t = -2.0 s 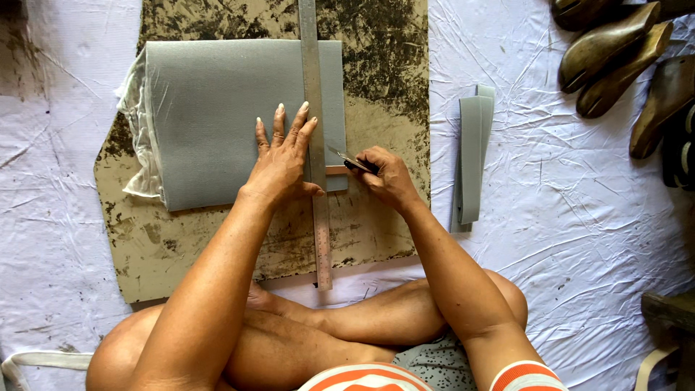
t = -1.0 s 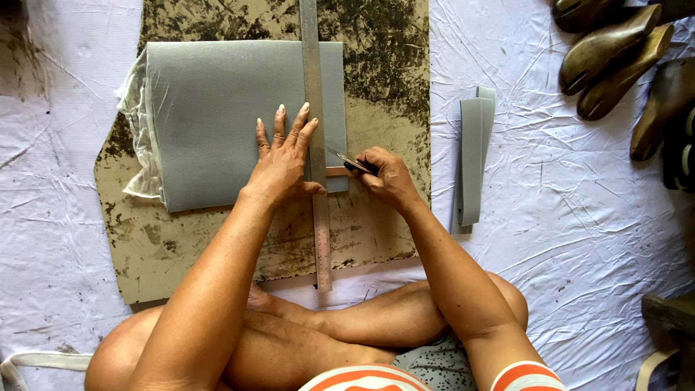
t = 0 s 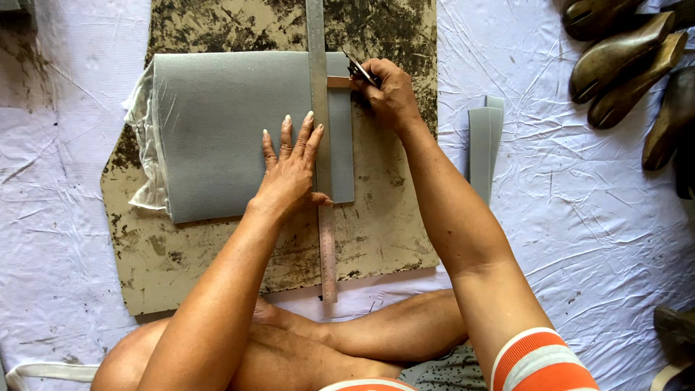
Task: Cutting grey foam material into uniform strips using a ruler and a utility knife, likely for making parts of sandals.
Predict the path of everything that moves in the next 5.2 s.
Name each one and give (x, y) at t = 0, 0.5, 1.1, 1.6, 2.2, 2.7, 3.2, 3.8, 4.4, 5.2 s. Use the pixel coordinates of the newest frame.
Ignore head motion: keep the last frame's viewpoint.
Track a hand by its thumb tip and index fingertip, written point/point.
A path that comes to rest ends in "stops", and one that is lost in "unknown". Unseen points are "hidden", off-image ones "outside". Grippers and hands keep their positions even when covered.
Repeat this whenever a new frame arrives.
long steel ruler: (321, 147) (322, 147) (321, 147) (323, 147) (323, 142) (320, 149) (320, 142) (304, 144) stops
utility knife: (362, 72) (361, 72) (384, 78) (329, 81) (339, 260) (354, 167) (494, 199) (396, 65) (343, 61) (344, 62)
small tan spacer piece: (340, 83) (340, 83) (365, 66) (368, 71) (368, 71) (368, 71) (368, 71) (370, 72) (316, 74) (317, 73)
grey foam strip: hidden hidden hidden hidden (344, 128) (341, 137) (478, 175) hidden hidden hidden
left hand: (330, 206)/(319, 126) (328, 206)/(319, 127) (331, 196)/(320, 127) (322, 186)/(320, 127) (326, 185)/(318, 119) (309, 237)/(297, 182) (332, 216)/(327, 154) (310, 222)/(306, 153) (308, 221)/(301, 138) unknown
right hand: (355, 81)/(355, 79) (356, 82)/(355, 79) (380, 95)/(376, 78) (332, 97)/(335, 60) (346, 280)/(348, 244) (349, 174)/(363, 170) (478, 204)/(489, 207) (380, 84)/(394, 71) (339, 72)/(332, 68) (337, 72)/(333, 71)

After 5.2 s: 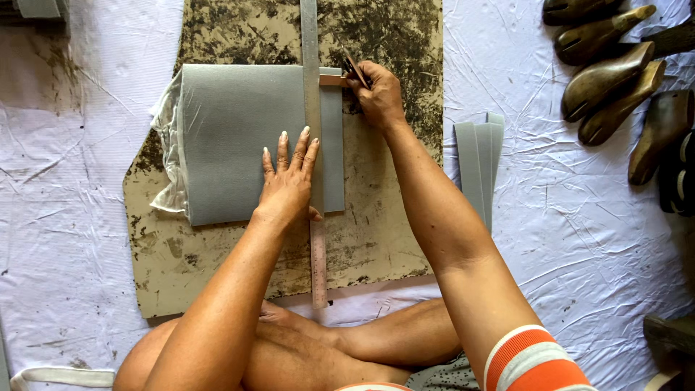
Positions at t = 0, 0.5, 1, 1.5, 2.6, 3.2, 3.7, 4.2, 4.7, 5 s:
utility knife: (357, 72) (363, 101) (356, 176) (354, 176) (357, 77) (355, 78) (369, 71) (322, 94) (341, 251) (346, 173)
small tan spacer piece: (333, 80) (339, 108) (336, 189) (335, 188) (333, 90) (331, 90) (351, 86) (369, 83) stops
right hand: (350, 81)/(347, 79) (353, 110)/(350, 112) (353, 188)/(353, 183) (350, 189)/(351, 184) (352, 88)/(350, 91) (350, 89)/(347, 90) (366, 91)/(363, 71) (325, 111)/(333, 75) (344, 276)/(348, 243) (341, 178)/(357, 170)

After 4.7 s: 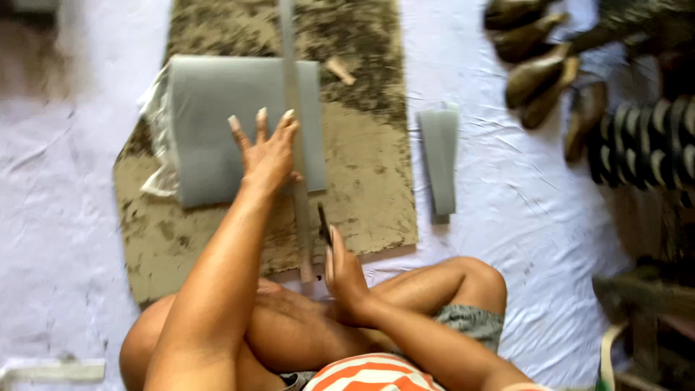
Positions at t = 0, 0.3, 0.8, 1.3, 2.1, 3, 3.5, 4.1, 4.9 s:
long steel ruler: (295, 136) (294, 141) (290, 135) (274, 135) stops
utility knife: (325, 228) (324, 158) (448, 173) (372, 104) (308, 70) (304, 67) (313, 131) (312, 169) (311, 169)
small tan spacer piece: (341, 72) (341, 72) (341, 72) (341, 72) (288, 76) (285, 74) (294, 142) (296, 179) (296, 179)
grey foam strip: (312, 126) (309, 130) (442, 154) hidden hidden hidden hidden hidden hidden
left hand: (299, 184)/(293, 125) (296, 186)/(293, 128) (296, 188)/(290, 124) (282, 196)/(271, 120) (282, 198)/(268, 117) (282, 199)/(269, 116) (273, 193)/(267, 116) stops
right hand: (329, 251)/(330, 220) (319, 163)/(333, 156) (438, 178)/(443, 174) (361, 111)/(372, 105) (302, 76)/(302, 77) (298, 73)/(302, 77) (314, 144)/(311, 142) (310, 179)/(311, 174) (310, 181)/(312, 175)

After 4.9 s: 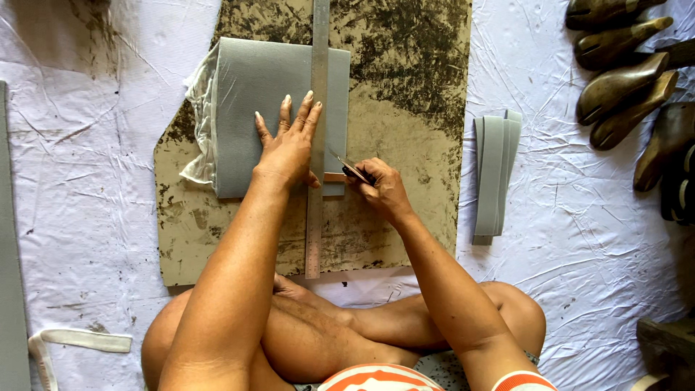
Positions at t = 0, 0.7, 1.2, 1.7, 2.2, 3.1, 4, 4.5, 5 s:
long steel ruler: (318, 125) (318, 125) (318, 124) (318, 124) (318, 127) (316, 127) (316, 140) stops
utility knife: (353, 169) (352, 170) (365, 64) (360, 64) (397, 62) (327, 75) (351, 165) (390, 177) (417, 68)
small tan spacer piece: (337, 178) (336, 177) (345, 78) (340, 74) (367, 67) stops
grey foam strip: hidden hidden hidden hidden hidden hidden (332, 130) (332, 130) (379, 74)
left hand: (315, 191)/(317, 105) (315, 192)/(317, 106) (316, 189)/(316, 103) (316, 192)/(315, 105) (316, 178)/(318, 104) (311, 149)/(319, 107) (309, 173)/(315, 108) (309, 175)/(310, 118) (313, 179)/(314, 125)
right hand: (351, 181)/(353, 175) (352, 181)/(352, 174) (360, 79)/(359, 79) (354, 75)/(354, 76) (382, 69)/(386, 66) (329, 94)/(336, 57) (345, 184)/(352, 172) (376, 189)/(384, 187) (388, 91)/(383, 92)

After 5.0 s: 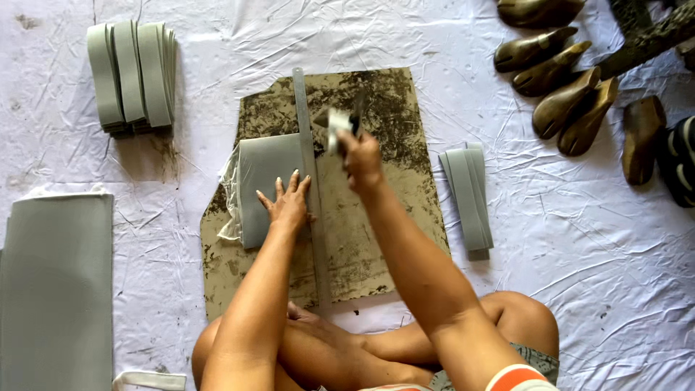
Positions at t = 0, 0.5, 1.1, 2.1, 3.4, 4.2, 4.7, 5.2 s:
utility knife: (356, 122) (396, 263) hidden hidden hidden hidden (388, 265) (388, 265)
bundle of grey foam strips: (468, 198) (468, 198) (453, 195) (423, 273) (413, 288) (412, 295) (420, 304) (418, 301)
grey foam strip: (339, 133) (358, 219) (421, 192) hidden hidden hidden hidden hidden
left hand: (313, 219)/(307, 179) (363, 211)/(358, 209) (433, 172)/(426, 168) (434, 266)/(420, 256) (422, 289)/(414, 280) (424, 297)/(416, 290) (435, 307)/(424, 298) (417, 288)/(416, 290)
right hand: (339, 140)/(340, 142) (391, 269)/(395, 264) (467, 207)/(476, 206) (454, 311)/(450, 281) (425, 313)/(421, 296) (419, 318)/(413, 316) (427, 302)/(420, 292) (415, 304)/(415, 292)

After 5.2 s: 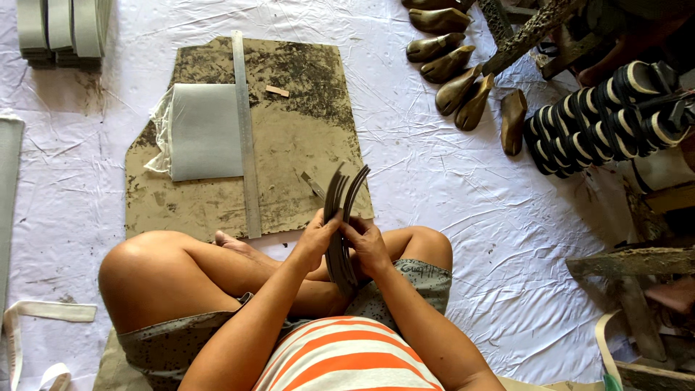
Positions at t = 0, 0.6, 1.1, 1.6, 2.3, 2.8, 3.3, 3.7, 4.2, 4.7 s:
bundle of grey foam strips: (341, 226) (338, 225) (341, 232) (349, 237) (327, 232) stops
left hand: (339, 209)/(339, 215) (320, 199)/(336, 205) (327, 207)/(337, 214) (341, 212)/(347, 217) (336, 196)/(333, 214) (338, 201)/(329, 211) (342, 205)/(335, 215) (345, 206)/(338, 217) (345, 213)/(340, 220) (342, 212)/(335, 217)
right hand: (336, 220)/(338, 217) (324, 241)/(330, 225) (326, 236)/(330, 227) (350, 240)/(331, 227) (339, 239)/(338, 230) (339, 238)/(336, 234) (342, 237)/(339, 233) (348, 234)/(344, 232) (352, 234)/(348, 231) (334, 250)/(345, 228)

